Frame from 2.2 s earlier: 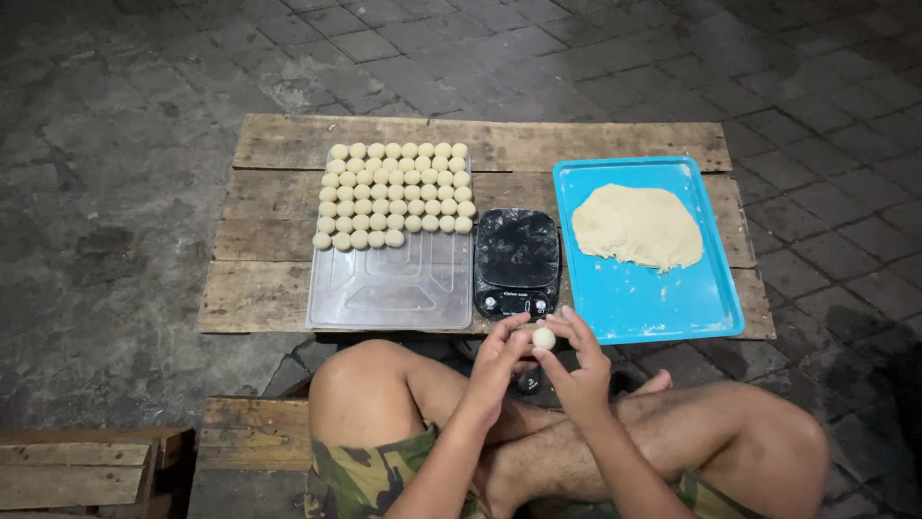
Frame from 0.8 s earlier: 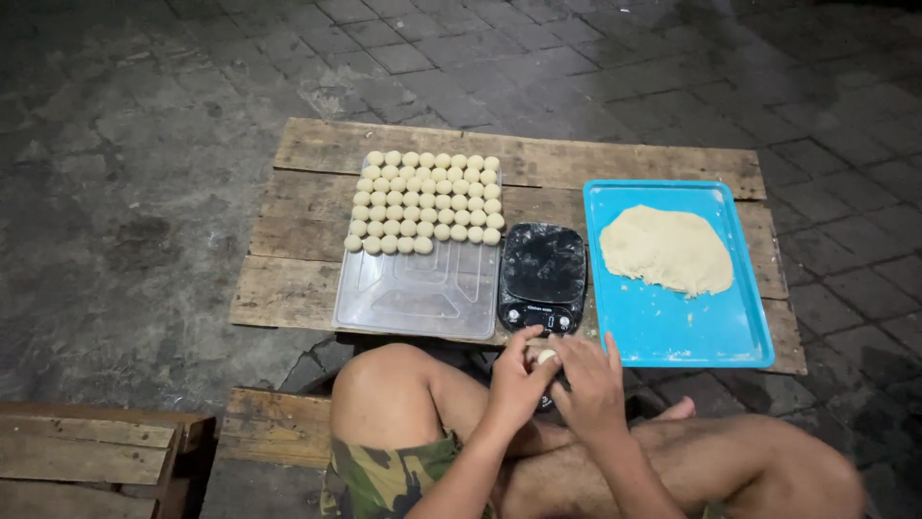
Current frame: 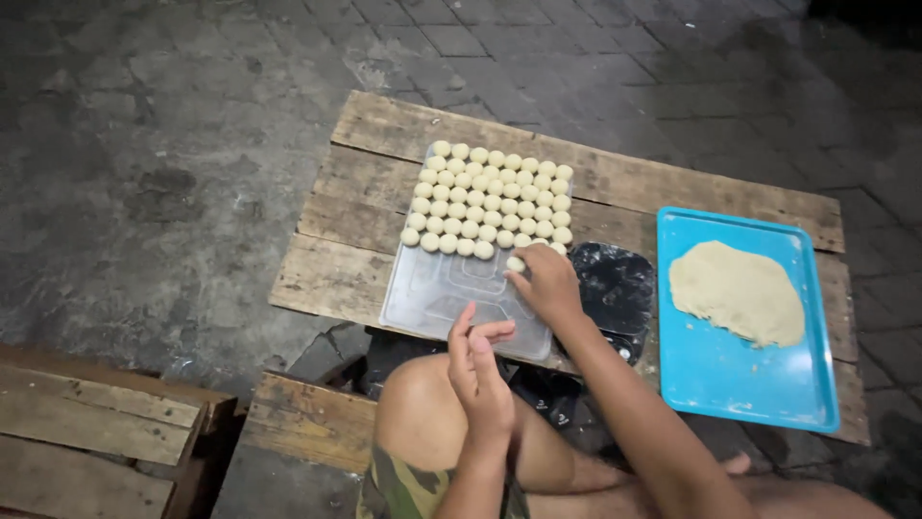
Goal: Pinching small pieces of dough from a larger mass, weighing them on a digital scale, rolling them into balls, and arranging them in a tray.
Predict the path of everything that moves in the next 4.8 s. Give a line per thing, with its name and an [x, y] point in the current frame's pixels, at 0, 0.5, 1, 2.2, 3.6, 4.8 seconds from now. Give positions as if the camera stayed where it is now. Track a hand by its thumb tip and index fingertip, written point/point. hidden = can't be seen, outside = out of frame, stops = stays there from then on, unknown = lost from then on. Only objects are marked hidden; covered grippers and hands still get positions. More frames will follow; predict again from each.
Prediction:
small dough ball: [516, 264] [501, 252] stops
left hand: [478, 339]/[475, 306] [487, 331]/[481, 303] [498, 332]/[493, 306] [705, 433]/[720, 411] [705, 413]/[702, 409] [707, 411]/[709, 401]
right hand: [508, 277]/[517, 254] [489, 266]/[503, 232] [487, 266]/[503, 248] [705, 320]/[700, 296] [685, 302]/[688, 289] [700, 318]/[698, 314]

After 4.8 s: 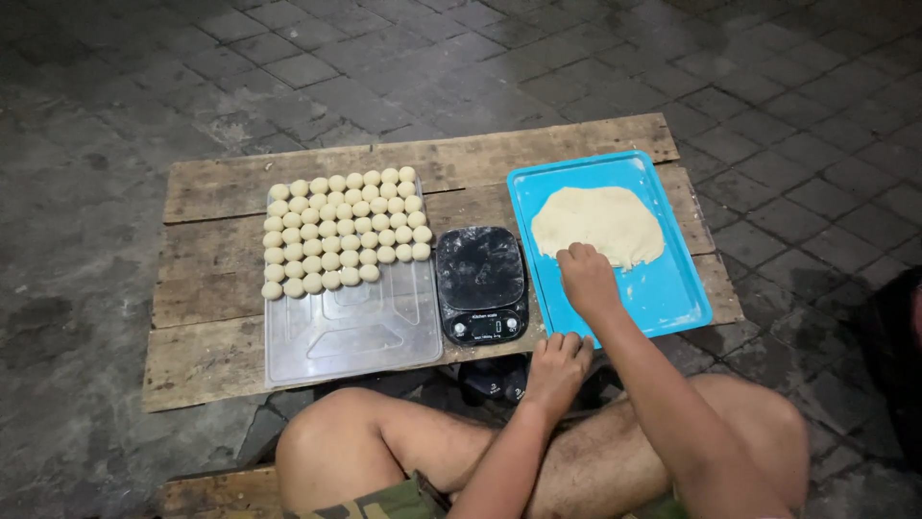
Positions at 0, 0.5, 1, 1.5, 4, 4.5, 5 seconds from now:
small lump of dough: hidden [618, 257] [556, 309] [553, 323] [507, 406] [508, 392] [514, 367]
left hand: [588, 351]/[587, 341] [587, 354]/[584, 339] [574, 329]/[541, 288] [568, 331]/[558, 303] [483, 362]/[509, 327] [479, 365]/[520, 340] [513, 354]/[517, 331]
right hand: [569, 265]/[566, 262] [610, 253]/[626, 233] [579, 311]/[575, 287] [558, 318]/[579, 296] [478, 503]/[461, 401] [513, 397]/[526, 314] [536, 352]/[533, 311]

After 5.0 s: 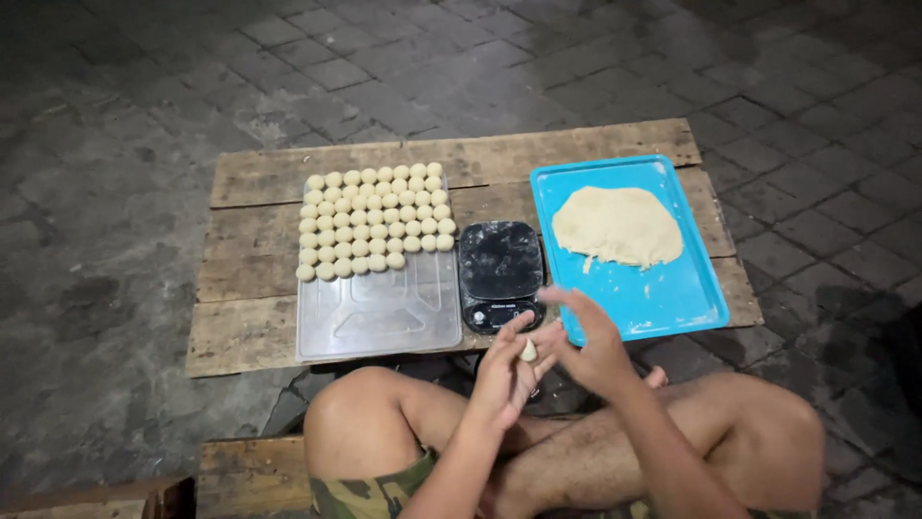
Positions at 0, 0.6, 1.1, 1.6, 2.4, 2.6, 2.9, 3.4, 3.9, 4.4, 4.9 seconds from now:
small lump of dough: [527, 350] [526, 335] [514, 315] [501, 264] [490, 265] stops
left hand: [527, 337]/[532, 317] [526, 330]/[531, 326] [519, 318]/[513, 302] [506, 267]/[505, 254] [422, 278]/[415, 263] [426, 278]/[420, 262] [428, 274]/[423, 260] [434, 274]/[427, 260] [438, 275]/[431, 260] [437, 274]/[434, 257] [444, 276]/[439, 261]
right hand: [549, 333]/[548, 295] [520, 350]/[524, 309] [519, 331]/[526, 296] [552, 295]/[587, 251] [575, 291]/[592, 278] [612, 270]/[623, 267] [588, 270]/[603, 263] [579, 260]/[583, 262] [496, 265]/[497, 263] [522, 250]/[511, 240] [632, 280]/[630, 275]

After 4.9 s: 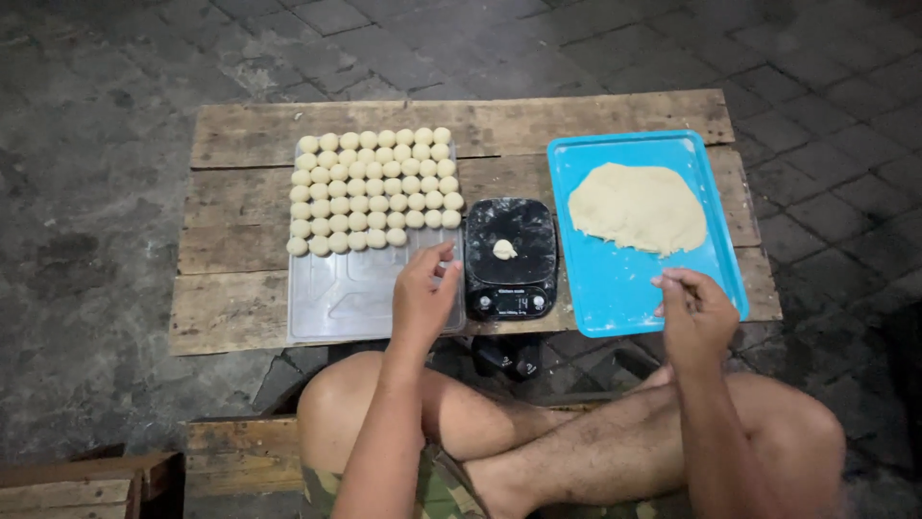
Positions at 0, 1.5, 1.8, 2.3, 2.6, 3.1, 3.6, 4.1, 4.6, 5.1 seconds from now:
right hand: [666, 276]/[664, 270] [591, 230]/[594, 224] [523, 246]/[518, 240] [525, 241]/[525, 236] [624, 263]/[624, 250] [648, 275]/[653, 262] [603, 237]/[607, 230] [589, 228]/[589, 224] [512, 254]/[511, 244] [523, 236]/[524, 217]

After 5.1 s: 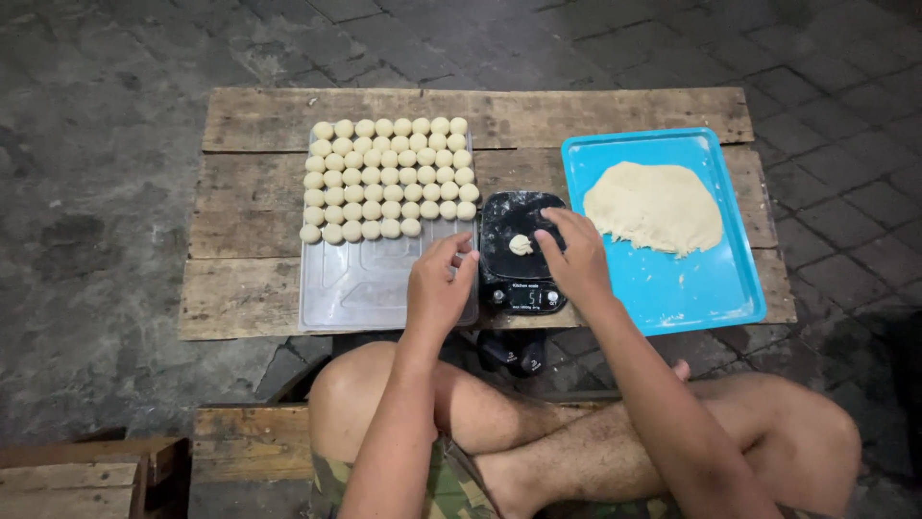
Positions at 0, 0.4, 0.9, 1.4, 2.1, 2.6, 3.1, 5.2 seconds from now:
small lump of dough: [520, 245] [520, 245] [518, 243] [521, 285] [527, 350] [518, 343] [527, 343] hidden
left hand: [475, 252]/[470, 234] [472, 252]/[468, 234] [479, 257]/[474, 239] [525, 285]/[540, 299] [522, 311]/[555, 324] [508, 306]/[532, 315] [524, 313]/[551, 320] [574, 389]/[556, 350]
right hand: [539, 232]/[540, 214] [538, 241]/[527, 227] [517, 246]/[518, 230] [527, 340]/[525, 318] [524, 350]/[542, 311] [547, 341]/[546, 297] [518, 359]/[533, 306] [578, 487]/[604, 396]

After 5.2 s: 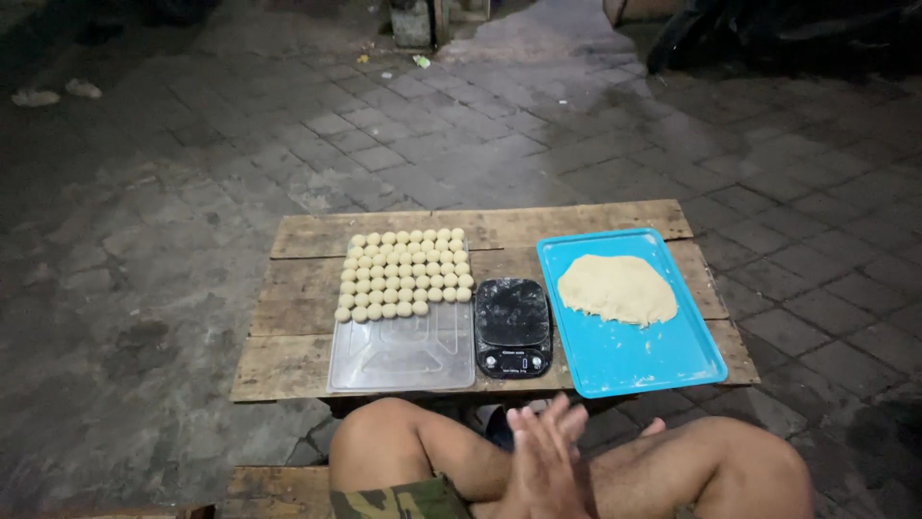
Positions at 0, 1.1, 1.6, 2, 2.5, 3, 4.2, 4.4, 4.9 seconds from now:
left hand: [552, 430]/[539, 402] [494, 502]/[553, 461] unknown
right hand: [536, 473]/[554, 403] outside [507, 395]/[536, 377] [532, 395]/[529, 349] [491, 396]/[490, 361] outside/[467, 417] [498, 431]/[503, 353] [502, 441]/[496, 362] [488, 455]/[504, 371]

